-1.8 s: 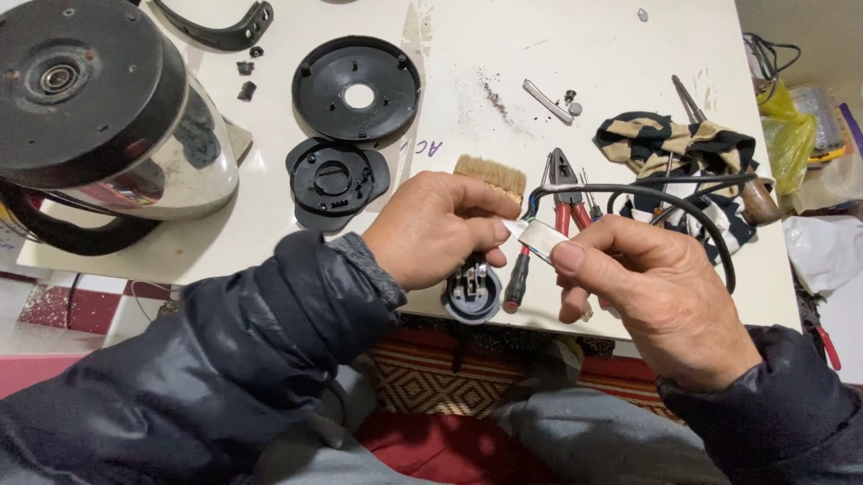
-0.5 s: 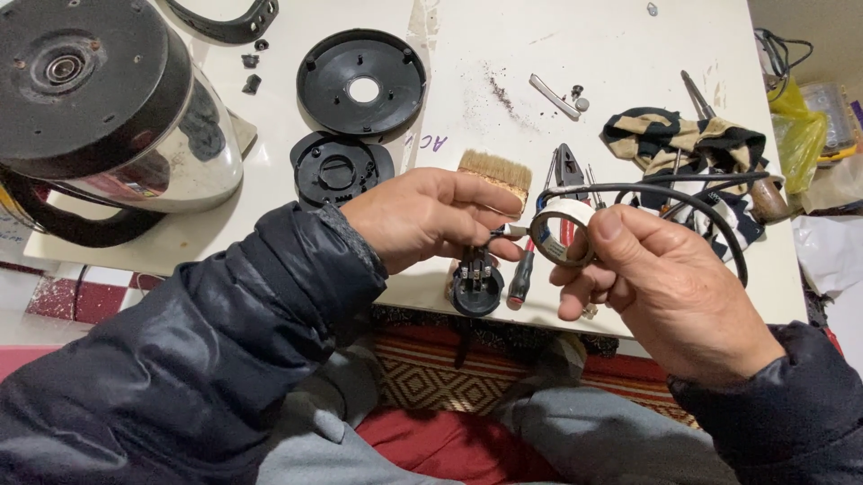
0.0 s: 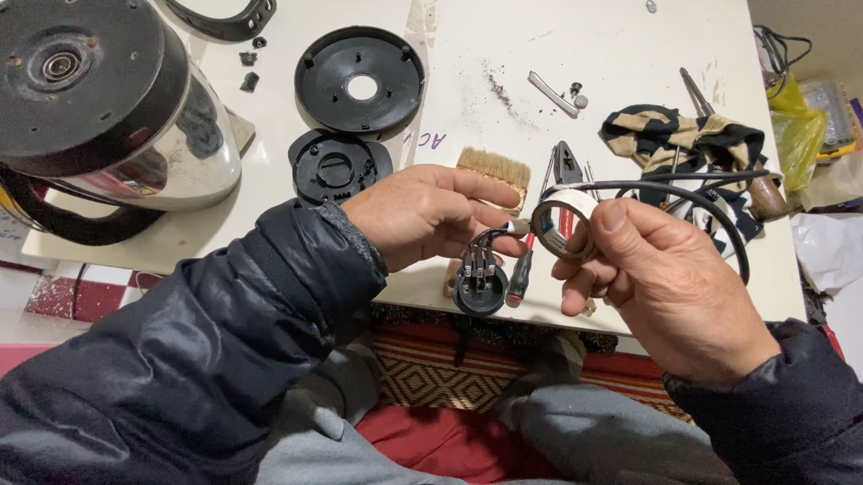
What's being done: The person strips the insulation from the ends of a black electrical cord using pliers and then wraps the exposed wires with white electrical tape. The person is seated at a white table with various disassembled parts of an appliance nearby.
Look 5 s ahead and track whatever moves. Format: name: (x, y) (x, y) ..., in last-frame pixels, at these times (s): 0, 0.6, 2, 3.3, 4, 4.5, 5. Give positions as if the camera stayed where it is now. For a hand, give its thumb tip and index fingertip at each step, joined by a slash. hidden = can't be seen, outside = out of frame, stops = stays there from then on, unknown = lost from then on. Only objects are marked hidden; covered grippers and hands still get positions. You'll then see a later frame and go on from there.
roll of white electrical tape: (565, 225) (560, 229) (550, 238) (584, 223) (574, 216) (531, 181) (548, 173)
black power cord with round connector: (589, 185) (587, 188) (579, 166) (618, 199) (605, 193) (602, 203) (553, 228)
left hand: (500, 219)/(522, 204) (500, 200)/(521, 213) (527, 199)/(533, 207) (536, 228)/(546, 218) (532, 233)/(516, 236) (531, 217)/(506, 208) (539, 235)/(517, 194)
right hand: (603, 212)/(566, 245) (593, 216)/(566, 255) (561, 225)/(566, 255) (559, 223)/(565, 214) (552, 223)/(544, 187) (539, 272)/(551, 280) (539, 215)/(552, 192)

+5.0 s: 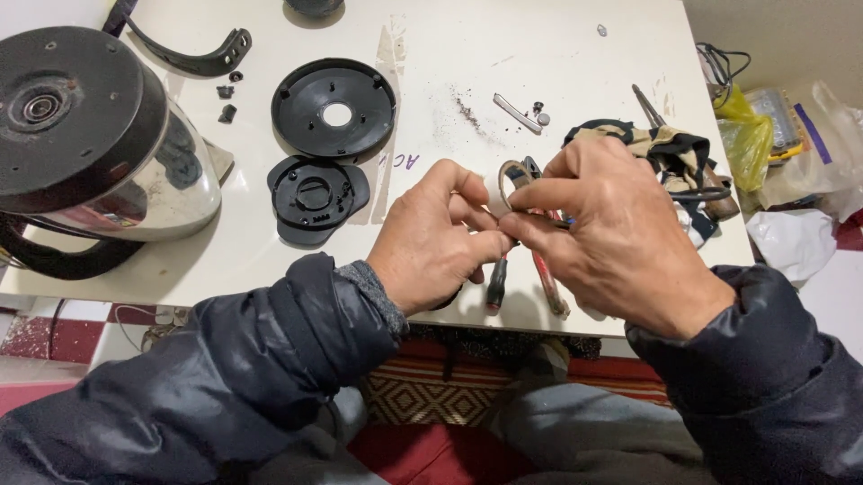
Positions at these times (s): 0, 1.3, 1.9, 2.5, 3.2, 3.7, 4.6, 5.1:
roll of white electrical tape: (508, 187) (518, 161) (510, 180) (494, 208) (514, 250) (521, 237) (518, 229) (525, 231)
black power cord with round connector: (516, 237) (493, 212) (546, 183) (547, 170) (543, 177) (560, 178) (565, 179) (565, 195)
left hand: (504, 244)/(482, 207) (500, 227)/(497, 215) (487, 209)/(472, 211) (469, 207)/(458, 212) (474, 224)/(495, 225) (489, 223)/(501, 214) (489, 214)/(493, 204) (495, 228)/(503, 210)
right hand: (502, 226)/(514, 204) (520, 198)/(518, 181) (513, 217)/(505, 204) (495, 229)/(493, 245) (530, 271)/(545, 288) (536, 258)/(527, 253) (531, 247)/(533, 262) (531, 241)/(517, 219)

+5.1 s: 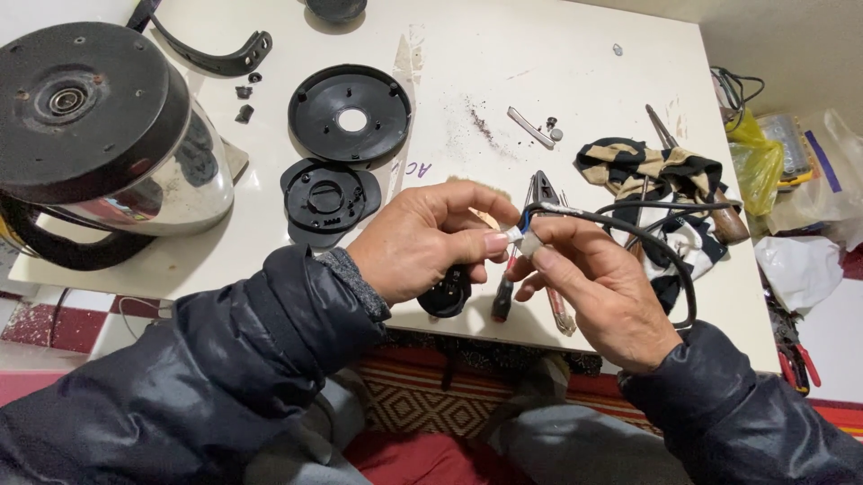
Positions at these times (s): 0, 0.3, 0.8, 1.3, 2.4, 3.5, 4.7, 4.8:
roll of white electrical tape: (535, 247) (539, 250) (544, 257) (539, 243) (526, 211) (517, 210) (553, 247) (551, 248)
black power cord with round connector: (578, 213) (580, 231) (570, 225) (572, 231) (596, 223) (620, 214) (574, 208) (576, 211)
left hand: (506, 243)/(514, 225) (530, 268)/(515, 235) (509, 247)/(485, 232) (515, 250)/(497, 243) (525, 247)/(520, 262) (505, 252)/(527, 242) (505, 224)/(515, 231) (510, 228)/(515, 233)
right hand: (542, 257)/(528, 234) (525, 261)/(520, 266) (517, 257)/(506, 250) (519, 255)/(513, 238) (537, 242)/(532, 223) (500, 253)/(496, 218) (563, 263)/(567, 290) (558, 247)/(568, 295)

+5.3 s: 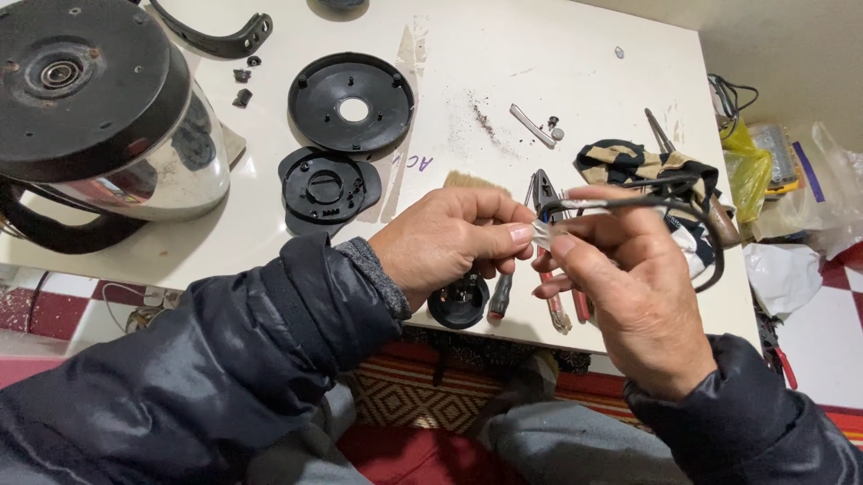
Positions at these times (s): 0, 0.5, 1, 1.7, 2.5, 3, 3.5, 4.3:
roll of white electrical tape: (564, 238) (580, 237) (541, 225) (519, 192) (523, 181) (541, 263) (567, 264) (562, 241)
black power cord with round connector: (596, 203) (610, 209) (613, 232) (601, 214) (591, 217) (584, 232) (569, 219) (591, 221)
left hand: (530, 235)/(533, 233) (534, 234)/(536, 233) (545, 260)/(537, 281) (533, 240)/(529, 244) (531, 246)/(530, 251) (520, 247)/(536, 252) (512, 227)/(520, 231) (533, 230)/(523, 251)
right hand: (557, 243)/(570, 196) (566, 238)/(560, 239) (559, 245)/(563, 217) (553, 238)/(533, 227) (515, 212)/(527, 209) (538, 312)/(555, 288) (580, 300)/(581, 272) (557, 255)/(547, 232)

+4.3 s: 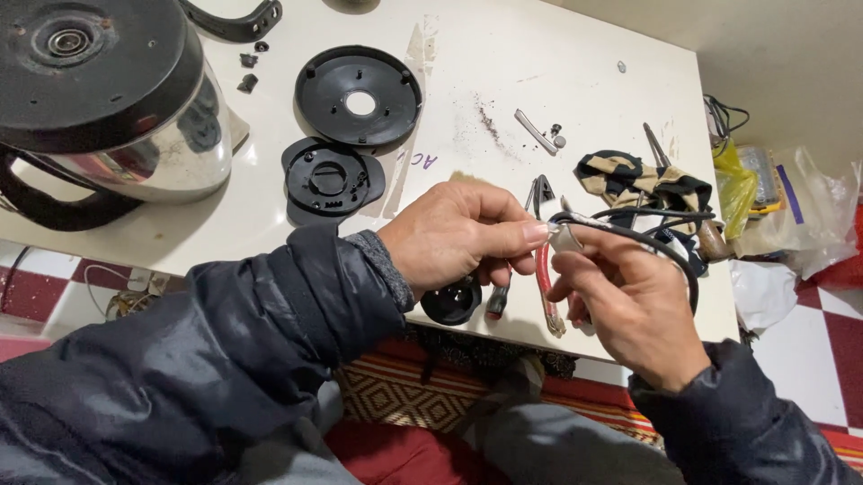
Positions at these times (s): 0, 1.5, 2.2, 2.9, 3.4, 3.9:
roll of white electrical tape: (568, 245) (558, 208) (566, 273) (575, 267) (575, 278) (587, 281)
black power cord with round connector: (603, 226) (535, 250) (600, 232) (604, 222) (608, 232) (624, 217)
left hand: (544, 232)/(533, 253) (559, 256)/(547, 273) (540, 241)/(542, 246) (560, 241)/(540, 256) (554, 240)/(544, 265) (567, 246)/(552, 250)
right hand: (563, 259)/(553, 236) (546, 244)/(562, 231) (548, 362)/(574, 287) (546, 297)/(583, 240) (558, 255)/(540, 245) (575, 248)/(570, 249)

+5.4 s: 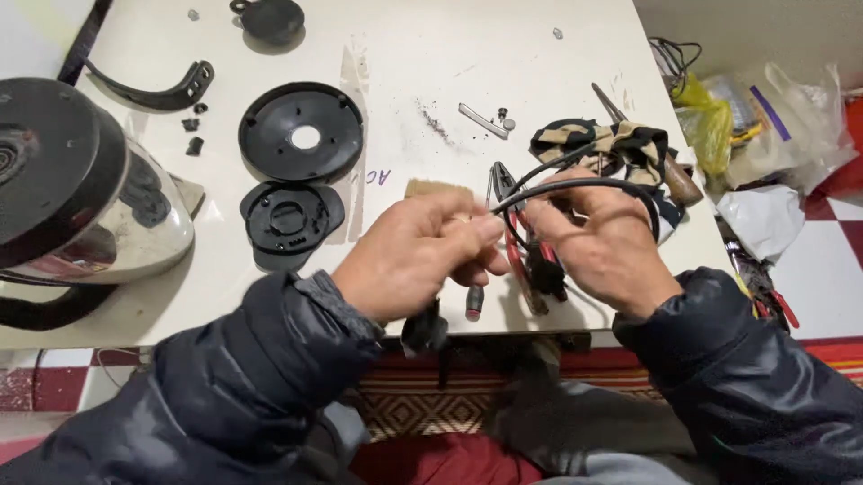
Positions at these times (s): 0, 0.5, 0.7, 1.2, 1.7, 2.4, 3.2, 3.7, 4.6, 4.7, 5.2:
roll of white electrical tape: hidden (533, 239) (531, 252) (556, 260) (579, 261) (569, 252) (571, 253) (566, 249) (567, 245) (566, 244) (526, 278)
black power cord with round connector: (537, 190) (544, 205) (540, 189) (557, 199) (570, 222) (568, 207) (551, 213) (562, 206) (551, 197) (551, 196) (533, 165)
left hand: (495, 226)/(498, 238) (495, 236)/(495, 242) (491, 216)/(491, 222) (510, 226)/(505, 234) (523, 234)/(541, 267) (525, 220)/(534, 230) (515, 226)/(536, 251) (518, 223)/(530, 237) (503, 205)/(515, 220) (513, 247)/(514, 223) (471, 227)/(483, 199)
right hand: (527, 204)/(527, 216) (501, 257)/(506, 209) (496, 274)/(504, 215) (545, 225)/(517, 230) (576, 216)/(546, 227) (548, 202)/(543, 216) (547, 209)/(533, 220) (545, 203)/(537, 218) (555, 184)/(536, 216) (556, 180)/(533, 211) (478, 291)/(492, 272)

